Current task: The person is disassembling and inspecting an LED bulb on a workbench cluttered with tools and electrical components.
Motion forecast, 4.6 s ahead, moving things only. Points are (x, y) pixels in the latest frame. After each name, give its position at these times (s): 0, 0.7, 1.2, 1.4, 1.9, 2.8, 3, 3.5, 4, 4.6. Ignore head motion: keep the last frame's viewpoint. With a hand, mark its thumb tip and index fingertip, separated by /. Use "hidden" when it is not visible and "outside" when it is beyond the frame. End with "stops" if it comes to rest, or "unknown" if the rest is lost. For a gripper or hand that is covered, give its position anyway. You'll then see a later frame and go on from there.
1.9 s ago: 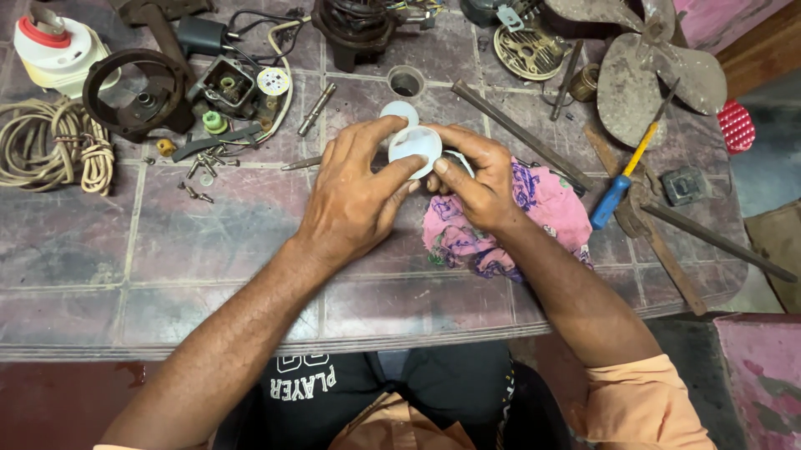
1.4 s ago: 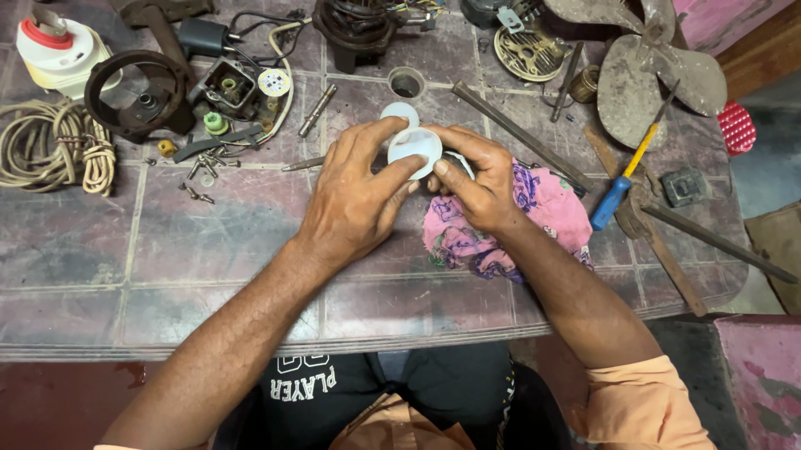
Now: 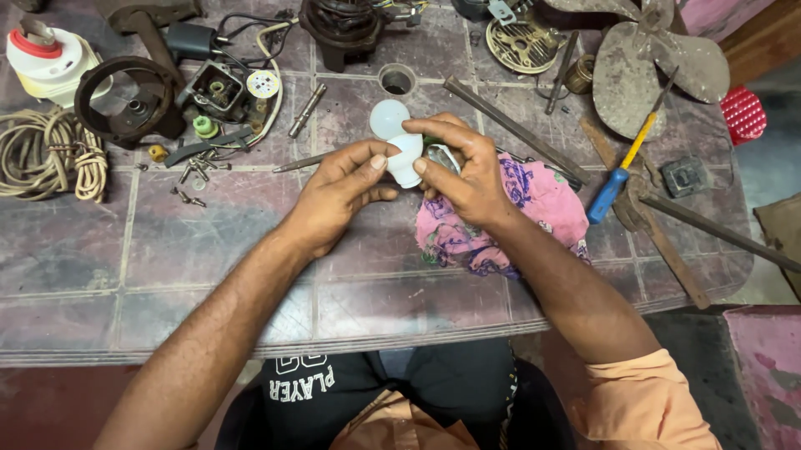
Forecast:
white plastic bulb housing: (404, 160) (405, 163) (402, 162) (402, 162) (404, 169) (374, 139) (375, 138) (376, 140) (329, 123) (305, 127)
round metal LED plate: (444, 156) (442, 158) (439, 154) (438, 152) (435, 160) (465, 156) (462, 150) (454, 134) (445, 136) (428, 142)
left hand: (379, 157)/(398, 160) (381, 160)/(401, 161) (377, 156)/(399, 156) (377, 158)/(398, 158) (383, 164)/(403, 166) (339, 129)/(379, 148) (341, 130)/(379, 143) (346, 131)/(365, 135) (343, 147)/(313, 87) (288, 151)/(292, 84)
right hand: (419, 161)/(404, 129) (415, 165)/(403, 133) (416, 158)/(404, 136) (414, 158)/(402, 138) (412, 166)/(402, 145) (451, 125)/(444, 124) (440, 122)/(441, 118) (431, 152)/(446, 121) (482, 107)/(440, 111) (452, 150)/(417, 111)

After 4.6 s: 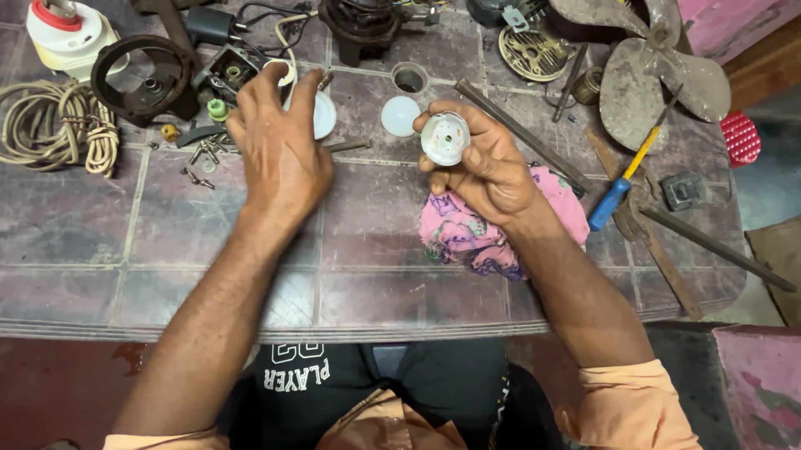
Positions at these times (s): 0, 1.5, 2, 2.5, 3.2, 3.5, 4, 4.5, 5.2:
white plastic bulb housing: (320, 115) (339, 103) stops
round metal LED plate: (446, 138) (410, 153) (412, 162) (411, 156) (412, 158) (412, 161) (416, 158) stops
left hand: (303, 138)/(314, 71) (399, 156)/(402, 143) (404, 167)/(394, 161) (402, 162)/(396, 155) (405, 170)/(410, 158) (404, 175)/(409, 163) (411, 169)/(415, 156) (409, 165)/(417, 160) (398, 150)/(401, 133)
right hand: (470, 147)/(437, 106) (426, 155)/(422, 143) (424, 167)/(428, 158) (424, 161)/(425, 151) (426, 163)/(427, 156) (426, 169)/(428, 159) (430, 165)/(430, 155) (432, 162)/(433, 153) (435, 159)/(425, 151)

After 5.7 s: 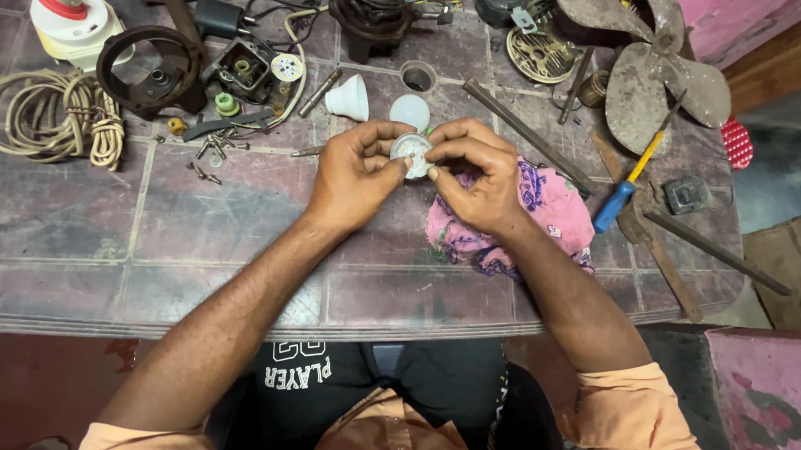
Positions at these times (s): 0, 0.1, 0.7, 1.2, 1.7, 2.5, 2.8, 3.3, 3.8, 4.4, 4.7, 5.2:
round metal LED plate: (412, 156) (412, 156) (412, 159) (416, 154) (424, 155) (425, 158) (429, 163) (426, 163) (422, 161) (447, 138) (489, 144) (497, 162)
left hand: (405, 162)/(409, 133) (406, 161)/(409, 140) (406, 162)/(412, 156) (410, 157)/(417, 152) (420, 166)/(419, 144) (413, 174)/(417, 145) (415, 177)/(421, 147) (414, 177)/(417, 155) (414, 174)/(414, 153) (427, 182)/(421, 139) (424, 170)/(417, 132) (425, 177)/(420, 141)
right hand: (431, 168)/(430, 154) (431, 167)/(431, 156) (428, 170)/(436, 161) (429, 167)/(435, 155) (452, 146)/(444, 126) (435, 159)/(431, 139) (437, 163)/(435, 147) (433, 163)/(432, 150) (429, 161)/(431, 144) (455, 131)/(435, 120) (533, 92)/(493, 114) (561, 87)/(519, 138)

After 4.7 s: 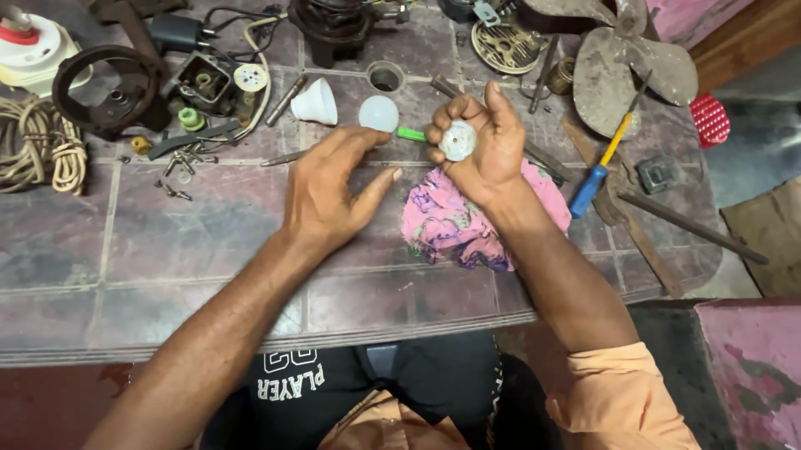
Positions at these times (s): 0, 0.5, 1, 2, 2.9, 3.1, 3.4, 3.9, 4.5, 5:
round metal LED plate: (458, 140) (468, 157) (417, 149) hidden (370, 174) (357, 176) (336, 178) (333, 174) (329, 171) (326, 169)
left hand: (393, 172)/(381, 135) (395, 179)/(386, 144) (397, 182)/(384, 143) (383, 165)/(383, 152) (389, 161)/(389, 142) (369, 149)/(376, 147) (314, 112)/(341, 159) (307, 116)/(354, 171) (335, 124)/(363, 163) (312, 114)/(356, 154)
right hand: (496, 85)/(459, 110) (522, 78)/(487, 131) (443, 134)/(411, 104) (387, 177)/(391, 171) (387, 168)/(392, 159) (388, 168)/(384, 150) (400, 156)/(400, 139) (397, 159)/(398, 145) (393, 161)/(395, 149) (390, 165)/(392, 153)

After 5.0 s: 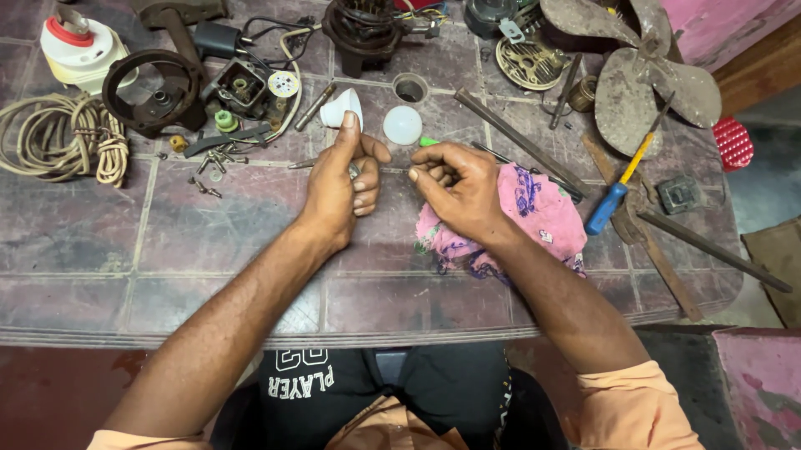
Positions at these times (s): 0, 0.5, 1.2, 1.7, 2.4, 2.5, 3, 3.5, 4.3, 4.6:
round metal LED plate: (353, 171) (365, 179) (393, 194) (395, 184) (404, 165) (424, 145) (563, 93) (552, 116) (420, 176) (412, 178)
left hand: (344, 118)/(382, 159) (354, 123)/(393, 171) (338, 124)/(414, 132) (298, 125)/(391, 102) (303, 124)/(398, 100) (317, 127)/(403, 102) (432, 190)/(419, 134) (436, 211)/(427, 159) (421, 186)/(405, 172) (421, 183)/(400, 190)
right hand: (414, 171)/(417, 159) (413, 175)/(414, 163) (388, 214)/(385, 180) (396, 198)/(403, 175) (399, 182)/(409, 169) (422, 163)/(433, 148) (560, 102)/(584, 68) (562, 102)/(565, 96) (418, 188)/(420, 168) (420, 197)/(412, 192)

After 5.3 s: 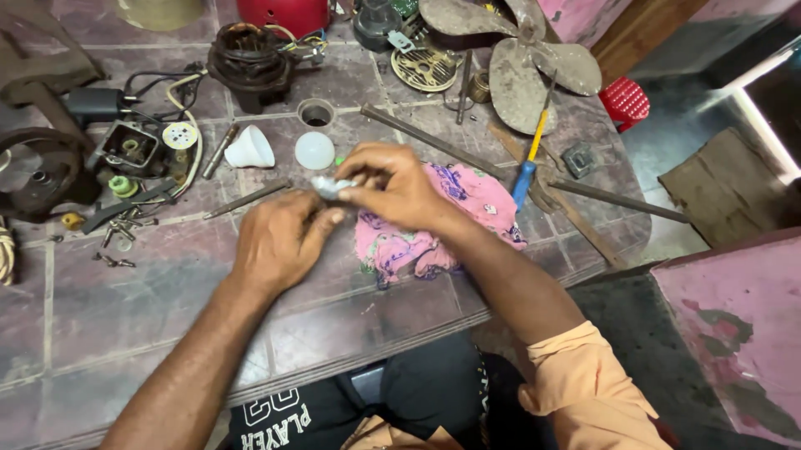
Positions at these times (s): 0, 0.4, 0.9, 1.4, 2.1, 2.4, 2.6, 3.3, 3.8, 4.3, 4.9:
white plastic bulb housing: (249, 149) (249, 149) (249, 149) (249, 149) (249, 149) (249, 149) (249, 149) (318, 186) (305, 192) stops
round metal LED plate: (333, 188) (448, 99) (396, 110) hidden hidden hidden hidden hidden hidden hidden hidden
translucent bulb dome: (314, 150) (314, 150) (314, 150) (314, 150) (314, 150) (310, 149) (313, 144) (385, 151) (354, 167) (341, 187) (341, 187)
left hand: (338, 212)/(320, 214) (342, 231)/(320, 221) (329, 216)/(309, 210) (310, 206)/(291, 199) (277, 186)/(259, 184) (243, 179)/(196, 121) (266, 186)/(219, 120) (333, 217)/(310, 156) (334, 217)/(311, 156) (331, 217)/(312, 158) (333, 217)/(315, 164)
right hand: (344, 195)/(340, 180) (470, 91)/(460, 86) (388, 119)/(385, 98) (334, 337)/(329, 325) (328, 177)/(323, 134) (314, 169)/(306, 130) (319, 170)/(309, 125) (400, 177)/(389, 119) (360, 194)/(355, 137) (346, 215)/(333, 164) (346, 215)/(330, 166)

